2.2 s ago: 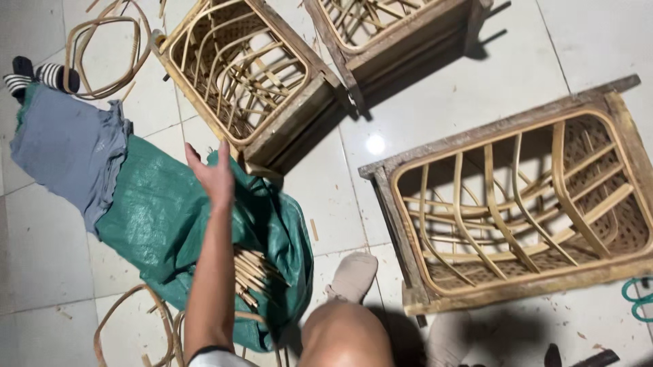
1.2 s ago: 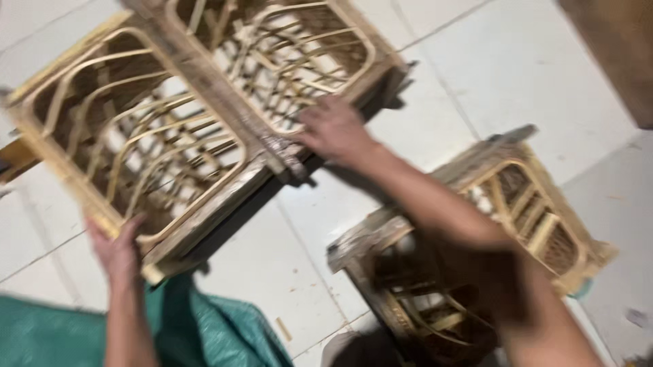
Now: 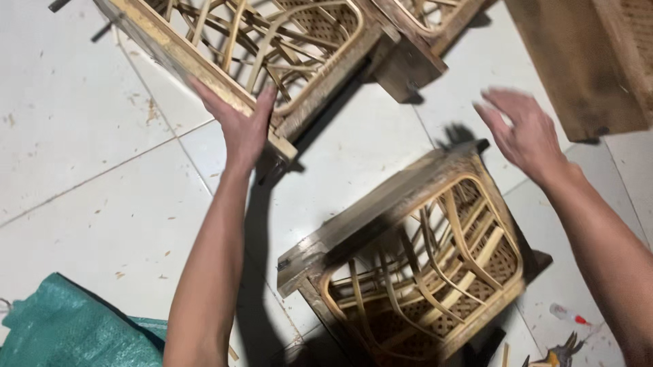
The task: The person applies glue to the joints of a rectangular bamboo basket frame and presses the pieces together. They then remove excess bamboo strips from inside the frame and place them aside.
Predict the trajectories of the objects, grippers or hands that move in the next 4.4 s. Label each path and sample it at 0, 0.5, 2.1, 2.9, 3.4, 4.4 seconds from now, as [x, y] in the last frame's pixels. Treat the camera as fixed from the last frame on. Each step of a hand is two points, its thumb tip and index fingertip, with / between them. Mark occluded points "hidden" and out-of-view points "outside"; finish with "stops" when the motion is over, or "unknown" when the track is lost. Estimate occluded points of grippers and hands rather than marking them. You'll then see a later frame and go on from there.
bamboo basket in wooden mold: [418, 260] [383, 220] [217, 179] [58, 48] stops
bamboo basket in wooden mold: [260, 51] outside stops
bamboo basket in wooden mold: [428, 25] [428, 25] [428, 25] [428, 25] [409, 4] [477, 126]
left hand: [274, 87]/[188, 75] [335, 265]/[323, 242] [49, 281]/[11, 286] [448, 99]/[444, 65] [450, 66]/[449, 27] [419, 203]/[456, 184]
right hand: [483, 118]/[489, 102] [508, 214]/[494, 213] [294, 302]/[291, 258] [407, 191]/[413, 186] [404, 219]/[416, 211] [472, 237]/[515, 221]

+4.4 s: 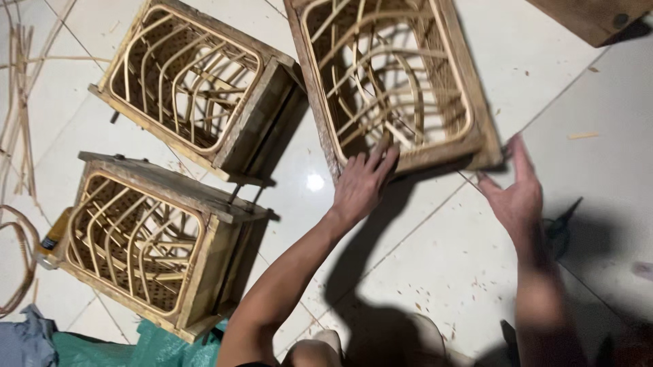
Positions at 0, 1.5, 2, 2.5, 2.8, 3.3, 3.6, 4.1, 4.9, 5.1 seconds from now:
bamboo basket in wooden mold: [388, 80] [403, 173] [411, 195] [403, 191] [400, 191] [390, 168] [389, 167] [383, 153] [387, 156] [419, 183]
bunch of bamboo strips: [386, 87] [399, 137] [407, 108] [411, 157] [405, 166] [395, 191] [377, 186] [352, 185] [375, 218] [439, 209]
left hand: [378, 175]/[394, 142] [344, 201]/[321, 171] [351, 207]/[333, 173] [346, 206]/[327, 176] [344, 208]/[322, 177] [346, 195]/[324, 170] [354, 214]/[324, 191] [338, 239]/[316, 208] [340, 222]/[313, 197] [360, 228]/[331, 201]
right hand: [477, 178]/[517, 138] [369, 127]/[369, 118] [369, 109]/[387, 112] [363, 163]/[379, 153] [363, 171]/[384, 170] [365, 195]/[377, 195] [366, 188]/[372, 160] [333, 192]/[342, 184] [348, 241]/[356, 219] [415, 211]/[424, 193]

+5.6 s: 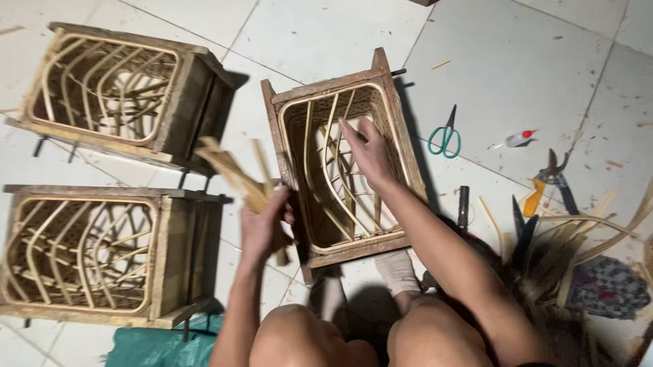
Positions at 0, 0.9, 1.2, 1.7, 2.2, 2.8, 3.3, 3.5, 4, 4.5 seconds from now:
bamboo basket in wooden mold: [342, 168] [343, 150] [345, 160] [337, 159] [345, 157] [342, 164] [347, 162] [349, 161] [342, 160] [343, 144]
bunch of bamboo strips: [250, 194] [278, 157] [276, 167] [270, 165] [273, 143] [276, 143] [284, 144] [286, 146] [275, 133] [220, 173]
left hand: [284, 194]/[282, 188] [301, 178]/[284, 175] [301, 179]/[283, 179] [296, 176]/[280, 170] [291, 158]/[279, 157] [294, 150]/[281, 149] [295, 155]/[280, 154] [297, 156]/[281, 152] [298, 144]/[287, 142] [246, 180]/[246, 169]
right hand: [336, 131]/[355, 122] [342, 135]/[332, 152] [320, 166]/[322, 173] [332, 157]/[328, 168] [329, 111]/[332, 115] [318, 101]/[312, 110] [310, 152]/[314, 162] [305, 147]/[309, 154] [331, 98]/[324, 111] [308, 81]/[296, 88]

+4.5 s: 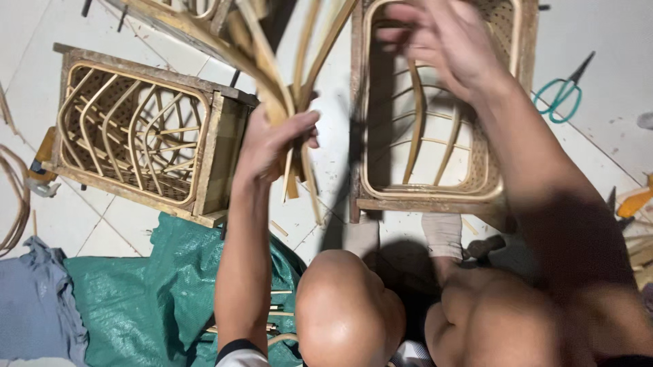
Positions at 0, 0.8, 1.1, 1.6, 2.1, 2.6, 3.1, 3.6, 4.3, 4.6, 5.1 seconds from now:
bamboo basket in wooden mold: [439, 97] [439, 97] [409, 140] [377, 116] [456, 122] [446, 94] [450, 84] [455, 86] [451, 88] [444, 94] [443, 106]
bunch of bamboo strips: [281, 97] [314, 120] [464, 103] [633, 296] [646, 257] hidden hidden hidden hidden hidden hidden
bunch of bamboo strips: [428, 133] [428, 133] [428, 133] [428, 133] [428, 133] [441, 101] [420, 90] [401, 69] [346, 76] [348, 82] [351, 91]
left hand: [313, 117]/[311, 99] [345, 146]/[338, 142] [438, 143]/[457, 119] [594, 249]/outside [431, 68]/[430, 9] [377, 88]/[351, 60] [376, 81]/[350, 52] [420, 90]/[418, 94] [378, 102]/[347, 103] [376, 102]/[349, 106] [378, 104]/[350, 111]
right hand: outside/[404, 3] [444, 104]/[448, 82] [379, 219]/[383, 219] [355, 214]/[352, 199] [473, 131]/[474, 124] [434, 60]/[444, 37] [409, 69]/[414, 29] outside/[415, 6] [394, 81]/[408, 85] [404, 104]/[406, 90] [406, 124]/[412, 105]

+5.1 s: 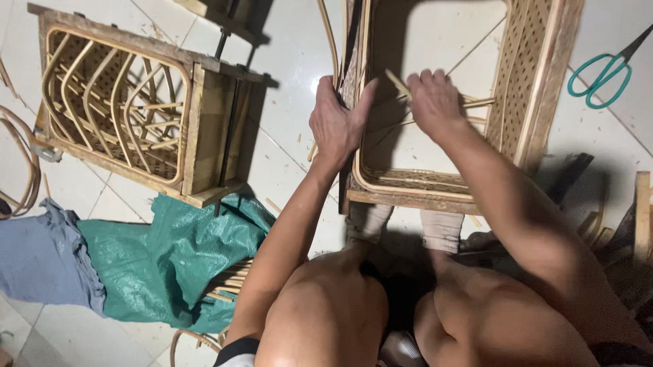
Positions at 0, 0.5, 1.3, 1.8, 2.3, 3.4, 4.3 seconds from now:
bamboo basket in wooden mold: [454, 87] [455, 93] [461, 85] [459, 81] [455, 69] [453, 119] [443, 114]
bunch of bamboo strips: [342, 71] [338, 82] [350, 60] [350, 60] [331, 51] hidden [432, 80]
left hand: [376, 84]/[344, 90] [378, 83]/[345, 91] [358, 71]/[344, 90] [350, 73]/[340, 89] [352, 68]/[337, 85] [318, 77]/[307, 78] [350, 65]/[359, 57]
right hand: [412, 98]/[420, 75] [400, 121]/[411, 101] [400, 149]/[411, 134] [380, 51]/[389, 62] [383, 42]/[389, 43] [488, 66]/outside [488, 189]/[535, 162]

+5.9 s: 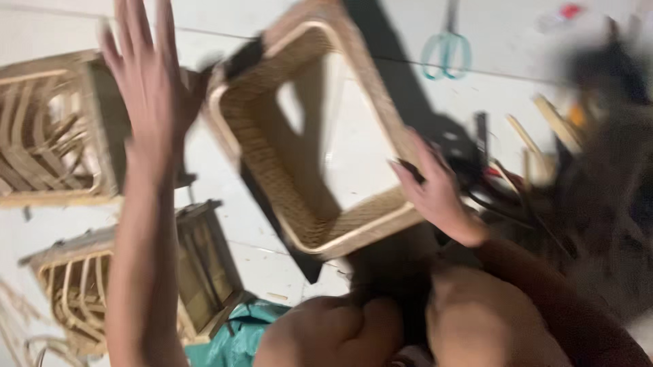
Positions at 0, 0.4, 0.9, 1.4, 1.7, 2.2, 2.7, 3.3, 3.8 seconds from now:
bamboo basket in wooden mold: [316, 138] [305, 126] [314, 136] [321, 137] [327, 133] [325, 129] [322, 120] [322, 117] [312, 126]
pile of bamboo offcuts: [571, 148] [571, 148] [571, 148] [618, 164] [627, 179] [617, 171] outside [636, 167] outside
left hand: [235, 82]/[183, 21] [344, 254]/[323, 227] [351, 245]/[335, 227] [358, 241]/[340, 225] [359, 237]/[342, 221] [359, 236]/[340, 219] [355, 230]/[337, 213] [351, 225]/[331, 216] [349, 226]/[330, 214]
right hand: [397, 169]/[413, 133] [478, 151]/[475, 142] [496, 180]/[515, 142] [559, 195]/[560, 186] [518, 211]/[516, 193] [554, 179]/[597, 137] outside [601, 221]/[609, 205] [613, 200]/[629, 191]

